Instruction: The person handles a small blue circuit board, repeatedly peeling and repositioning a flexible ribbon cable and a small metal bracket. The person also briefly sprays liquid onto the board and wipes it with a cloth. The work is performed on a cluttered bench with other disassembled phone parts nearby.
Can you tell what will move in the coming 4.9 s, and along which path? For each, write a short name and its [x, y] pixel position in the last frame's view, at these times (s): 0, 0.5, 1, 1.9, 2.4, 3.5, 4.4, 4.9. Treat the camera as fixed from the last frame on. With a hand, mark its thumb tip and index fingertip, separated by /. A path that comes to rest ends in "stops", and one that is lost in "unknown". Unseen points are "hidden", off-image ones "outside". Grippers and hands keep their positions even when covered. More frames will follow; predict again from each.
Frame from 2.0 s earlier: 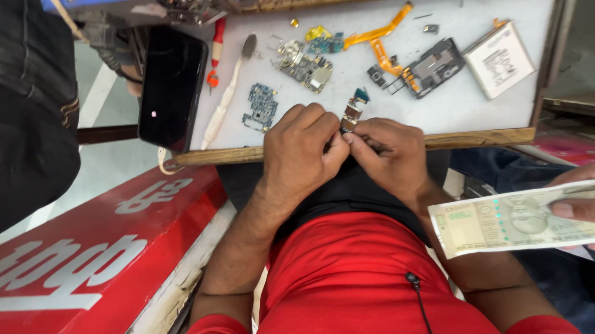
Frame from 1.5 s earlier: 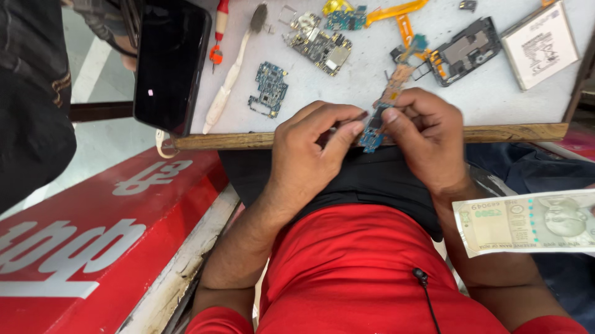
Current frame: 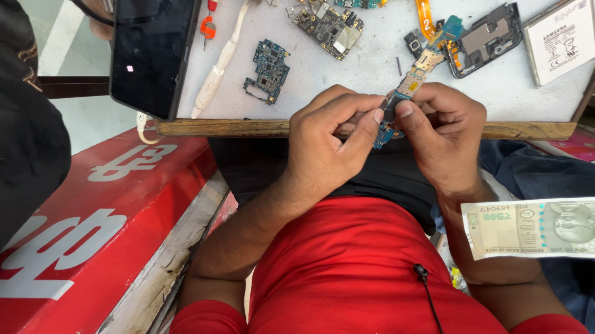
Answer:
long narrow blue circuit board: [414, 81] [418, 81] [417, 85] [418, 92] [424, 95] [404, 84] [427, 79] [429, 78]
small thin metal blade: [383, 104] [388, 103] [386, 105] [395, 110] [398, 120] hidden [393, 104] [393, 102]
left hand: [378, 112]/[383, 97] [384, 111]/[388, 97] [380, 113]/[384, 99] [391, 118]/[395, 107] [390, 123]/[399, 115] [369, 99]/[364, 98] [385, 109]/[386, 97] [384, 110]/[384, 97]
right hand: [401, 105]/[395, 103] [405, 104]/[400, 102] [401, 108]/[397, 104] [403, 110]/[400, 100] [407, 116]/[409, 112] [390, 104]/[392, 96] [412, 99]/[406, 98] [415, 100]/[410, 102]

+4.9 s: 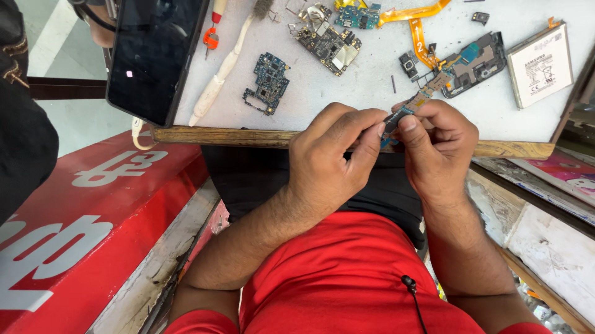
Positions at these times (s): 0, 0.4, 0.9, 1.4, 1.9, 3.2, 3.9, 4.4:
long narrow blue circuit board: [420, 97] [420, 98] [419, 100] [417, 100] [392, 110] [416, 96] [418, 99] [417, 102]
left hand: [378, 126]/[378, 113] [383, 127]/[385, 110] [384, 125]/[386, 117] [377, 123]/[380, 107] [369, 125]/[360, 119] [381, 127]/[381, 113] [379, 127]/[382, 110] [382, 131]/[380, 123]
right hand: [406, 118]/[402, 119] [408, 118]/[403, 119] [407, 122]/[404, 119] [405, 119]/[402, 116] [382, 123]/[389, 125] [408, 117]/[404, 116] stops

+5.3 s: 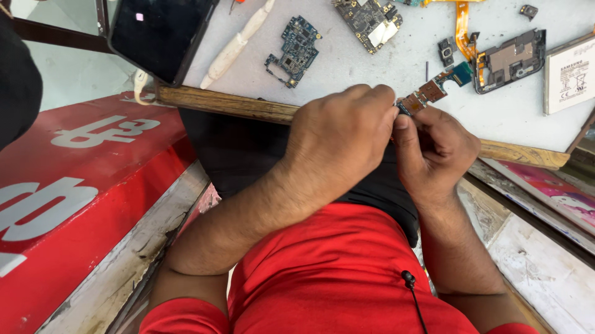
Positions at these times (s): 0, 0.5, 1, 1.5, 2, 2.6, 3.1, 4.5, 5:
long narrow blue circuit board: [415, 102] [417, 98] [438, 93] [440, 95] [438, 95] [440, 95] [438, 98] [441, 99] [443, 98]
left hand: [395, 111]/[380, 112] [398, 113]/[386, 104] [394, 117]/[394, 104] [399, 117]/[409, 99] [403, 117]/[410, 99] [408, 117]/[413, 108] [404, 119]/[410, 108] [406, 120]/[408, 109] [409, 118]/[412, 107]
right hand: [403, 114]/[412, 115] [405, 113]/[408, 110] [428, 112]/[422, 110] [428, 114]/[422, 110] [426, 115]/[422, 109] [429, 114]/[423, 106] [428, 116]/[421, 109] stops

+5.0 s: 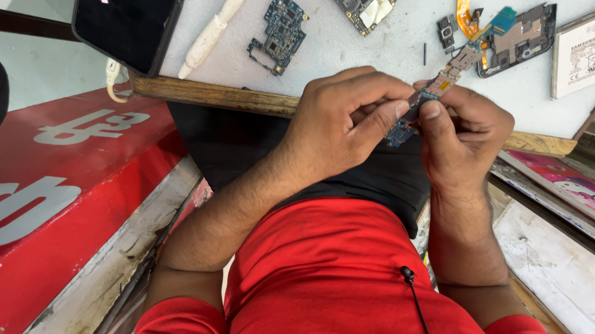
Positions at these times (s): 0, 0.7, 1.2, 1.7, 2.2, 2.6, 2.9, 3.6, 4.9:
long narrow blue circuit board: [442, 83] [416, 69] [403, 78] [427, 78] [436, 80] [435, 81] [436, 78] [441, 85] [424, 79]
small thin metal blade: [413, 99] hidden hidden [378, 69] [401, 98] [400, 98] [402, 97] [410, 102] hidden
left hand: [404, 106]/[408, 93] [396, 91]/[395, 78] [388, 92]/[381, 82] [378, 91]/[378, 87] [389, 109]/[399, 88] [388, 109]/[400, 85] [390, 107]/[402, 85] [402, 110]/[409, 102] [386, 85]/[376, 77]
right hand: [430, 102]/[421, 99] [405, 87]/[405, 66] [397, 93]/[404, 74] [417, 94]/[411, 92] [416, 106]/[419, 95] [415, 103]/[417, 95] [416, 103]/[417, 91] [421, 105]/[417, 93] [409, 100]/[409, 95]

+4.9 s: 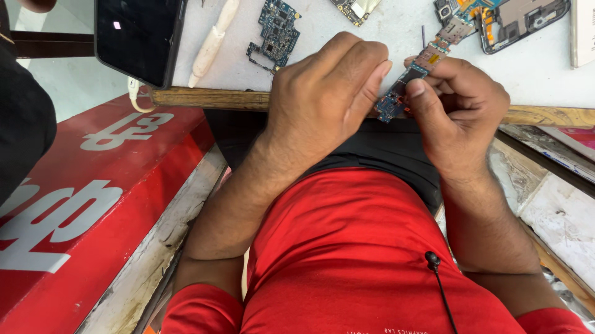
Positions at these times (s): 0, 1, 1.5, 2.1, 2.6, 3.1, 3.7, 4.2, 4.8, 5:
long narrow blue circuit board: [430, 57] [442, 53] [444, 56] [448, 60] [453, 72] [453, 81] [461, 70] [466, 111] [467, 114] [462, 106]
small thin metal blade: hidden [406, 75] [407, 79] [413, 89] [418, 97] [417, 110] [407, 111] hidden hidden hidden
left hand: [386, 71]/[374, 63] [396, 87]/[400, 66] [395, 93]/[400, 72] [403, 98]/[408, 79] [410, 101]/[418, 90] [408, 113]/[417, 107] [416, 124]/[420, 96] [416, 175]/[427, 139] [422, 192]/[431, 146] [410, 162]/[419, 124]
right hand: [416, 80]/[416, 74] [420, 81]/[421, 78] [420, 84]/[420, 75] [425, 86]/[425, 83] [429, 97]/[433, 92] [429, 114]/[434, 103] [449, 94]/[460, 72] [439, 137]/[445, 115] [446, 144]/[443, 121] [435, 136]/[439, 113]

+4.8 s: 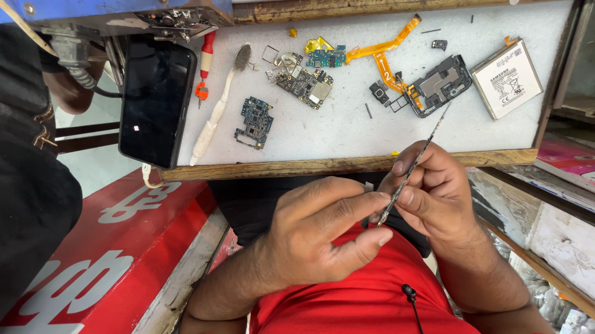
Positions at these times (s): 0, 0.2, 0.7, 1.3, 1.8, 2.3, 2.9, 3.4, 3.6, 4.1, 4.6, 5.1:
long narrow blue circuit board: [413, 167] [408, 161] [382, 130] [382, 115] [347, 109] [351, 117] [348, 123] stops
small thin metal blade: hidden hidden [325, 133] [312, 129] [325, 135] [334, 137] [345, 139] stops
left hand: [386, 236]/[381, 198] [370, 212]/[368, 182] [318, 142]/[320, 128] [308, 140]/[309, 129] [317, 138]/[315, 132] [331, 146]/[331, 135] [340, 143]/[341, 133] [340, 144]/[340, 136] [339, 143]/[338, 133] [341, 142]/[340, 132] [340, 140]/[339, 132] [342, 143]/[342, 136]
right hand: [406, 192]/[402, 172] [399, 185]/[399, 166] [375, 145]/[380, 133] [370, 123]/[379, 115] [354, 123]/[352, 98] [371, 170]/[374, 136] [366, 170]/[370, 143] stops

